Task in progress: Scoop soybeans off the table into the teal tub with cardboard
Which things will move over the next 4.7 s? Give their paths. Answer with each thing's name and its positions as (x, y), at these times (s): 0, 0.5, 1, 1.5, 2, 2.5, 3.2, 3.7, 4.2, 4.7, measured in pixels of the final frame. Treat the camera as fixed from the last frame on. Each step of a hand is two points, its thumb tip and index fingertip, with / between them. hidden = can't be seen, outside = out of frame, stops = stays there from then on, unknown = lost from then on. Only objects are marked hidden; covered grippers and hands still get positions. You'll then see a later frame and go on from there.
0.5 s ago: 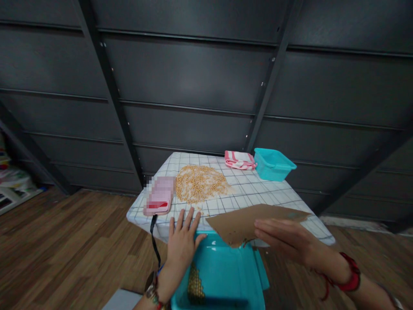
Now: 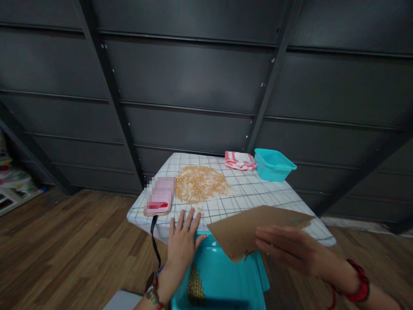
brown cardboard sheet: (255, 228) (257, 221) (251, 205) (247, 210) (245, 206) (242, 207) (249, 219) (245, 215) (247, 212) (249, 222)
right hand: (282, 254)/(257, 245) (280, 235)/(255, 228) (260, 213)/(241, 208) (258, 218)/(239, 214) (255, 212)/(237, 209) (250, 216)/(235, 214) (267, 232)/(247, 228) (260, 224)/(242, 221) (259, 222)/(241, 220) (262, 240)/(245, 235)

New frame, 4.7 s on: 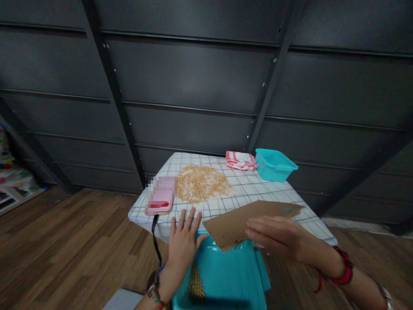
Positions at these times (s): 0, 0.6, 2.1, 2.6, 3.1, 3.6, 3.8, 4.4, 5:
brown cardboard sheet: (249, 221) (255, 218) (248, 207) (243, 214) (241, 215) (245, 208) (241, 210) (249, 200) (255, 178)
right hand: (262, 240)/(245, 235) (275, 231)/(252, 225) (256, 215)/(240, 212) (254, 229)/(238, 223) (253, 234)/(237, 226) (250, 223)/(234, 216) (249, 222)/(232, 214) (252, 206)/(235, 201) (266, 178)/(247, 171)

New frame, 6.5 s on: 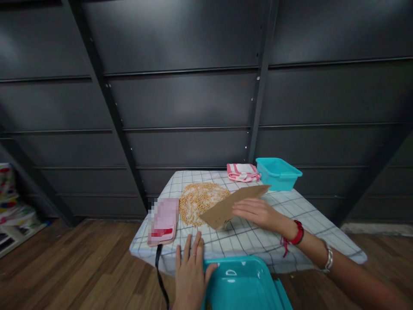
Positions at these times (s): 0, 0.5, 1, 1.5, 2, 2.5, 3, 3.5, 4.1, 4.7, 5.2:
brown cardboard sheet: (234, 205) (231, 198) (240, 201) (240, 202) (239, 203) (240, 202) (239, 203) (241, 206) (241, 209) (244, 215) (252, 214)
right hand: (244, 213)/(233, 214) (247, 201)/(237, 203) (250, 206)/(244, 209) (249, 207)/(243, 210) (249, 207)/(242, 210) (249, 207)/(243, 209) (248, 208)/(242, 211) (254, 209)/(244, 211) (257, 210)/(247, 213) (256, 216)/(249, 219) (266, 215)/(257, 218)

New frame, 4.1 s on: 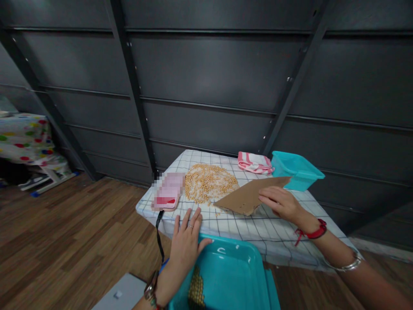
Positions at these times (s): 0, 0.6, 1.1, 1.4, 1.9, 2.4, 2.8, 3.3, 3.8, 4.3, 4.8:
brown cardboard sheet: (250, 195) (254, 201) (263, 202) (264, 206) (262, 209) (261, 221) (274, 220) (286, 227) (279, 223) (279, 228) (283, 223)
right hand: (269, 199)/(257, 200) (268, 205)/(259, 206) (280, 206)/(269, 207) (281, 208)/(268, 207) (277, 218)/(268, 219) (280, 234)/(271, 233) (293, 232)/(276, 230) (315, 248)/(290, 239) (301, 239)/(281, 232) (302, 249)/(283, 241) (309, 238)/(288, 233)

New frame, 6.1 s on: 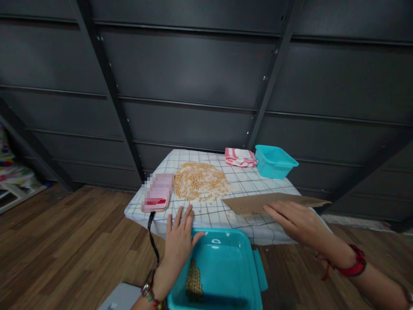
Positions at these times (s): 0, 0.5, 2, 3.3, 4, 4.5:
brown cardboard sheet: (271, 204) (277, 207) (285, 220) (278, 215) (252, 218) (263, 224)
left hand: (204, 230)/(194, 212) (204, 231)/(195, 212) (215, 233)/(203, 213) (210, 231)/(201, 214) (206, 233)/(197, 214) (205, 232)/(196, 214)
right hand: (282, 214)/(264, 211) (296, 222)/(274, 217) (297, 233)/(278, 226) (290, 225)/(271, 219) (265, 232)/(247, 226) (289, 237)/(267, 232)

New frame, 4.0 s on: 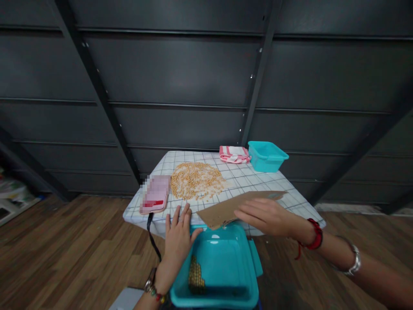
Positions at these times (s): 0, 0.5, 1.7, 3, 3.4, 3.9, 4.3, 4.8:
brown cardboard sheet: (239, 208) (247, 211) (247, 193) (243, 201) (244, 209) (248, 225) (250, 195) (235, 177)
right hand: (249, 218)/(235, 215) (267, 219)/(250, 218) (252, 198)/(239, 196) (253, 205)/(239, 204) (252, 220)/(240, 216) (268, 239)/(250, 235) (266, 197)/(246, 193) (244, 180)/(232, 177)

